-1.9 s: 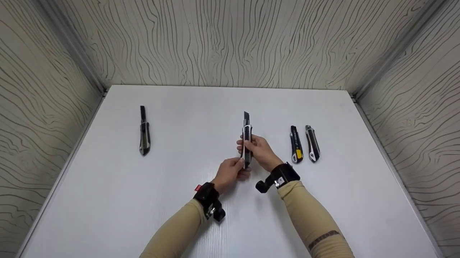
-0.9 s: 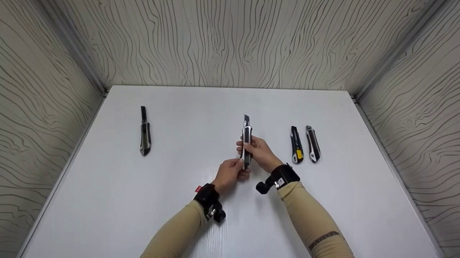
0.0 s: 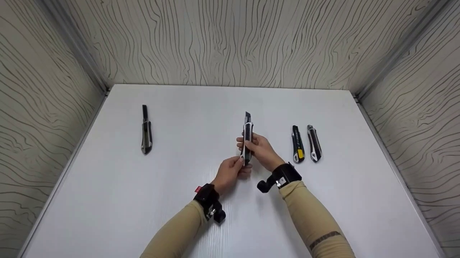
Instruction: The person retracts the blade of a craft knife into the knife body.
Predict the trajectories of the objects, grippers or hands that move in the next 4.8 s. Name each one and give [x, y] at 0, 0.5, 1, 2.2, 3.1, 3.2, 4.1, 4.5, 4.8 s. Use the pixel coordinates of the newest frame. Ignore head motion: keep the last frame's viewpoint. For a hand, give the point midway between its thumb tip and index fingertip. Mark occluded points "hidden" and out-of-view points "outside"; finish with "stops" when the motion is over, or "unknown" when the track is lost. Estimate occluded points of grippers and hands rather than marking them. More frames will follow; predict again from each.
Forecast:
silver and black craft knife: [247, 141] [247, 141] [247, 142] [246, 141] [246, 141] [246, 141] [246, 143] [253, 145] [261, 146]
left hand: [252, 167] [251, 166] [252, 167] [251, 167] [250, 167] [251, 167] [251, 168] [257, 170] [264, 172]
right hand: [249, 145] [248, 146] [248, 147] [248, 149] [248, 151] [248, 151] [249, 152] [255, 153] [263, 155]

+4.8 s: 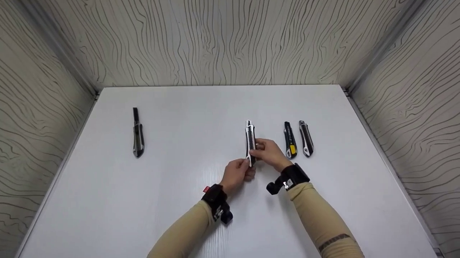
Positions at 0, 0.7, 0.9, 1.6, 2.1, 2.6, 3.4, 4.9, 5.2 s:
silver and black craft knife: [250, 143] [270, 140] stops
silver and black craft knife: [138, 138] [138, 138] [138, 138] [138, 138] [138, 138] [138, 138] [138, 132] [155, 126] [168, 126]
left hand: [257, 169] [269, 171] [265, 169] [258, 168] [256, 164] [233, 151] [152, 149] [164, 145] [176, 146]
right hand: [256, 152] [275, 151] [275, 151] [277, 151] [281, 144] [265, 142] [225, 149] [227, 148] [231, 147]

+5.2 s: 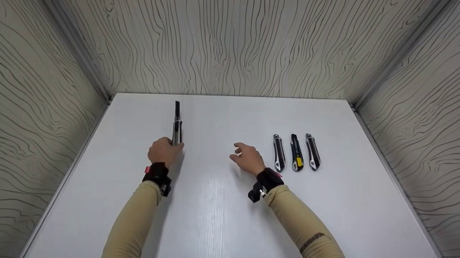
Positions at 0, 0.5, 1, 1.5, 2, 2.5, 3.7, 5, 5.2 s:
silver and black craft knife: [178, 133] [210, 137] [233, 144] [241, 147] [244, 151] [244, 152] [245, 154] stops
left hand: [184, 152] [214, 158] [235, 165] [242, 169] [242, 164] [245, 174] [250, 178] stops
right hand: [238, 156] [243, 153] [247, 147] [248, 146] [250, 147] [250, 147] [247, 147] stops

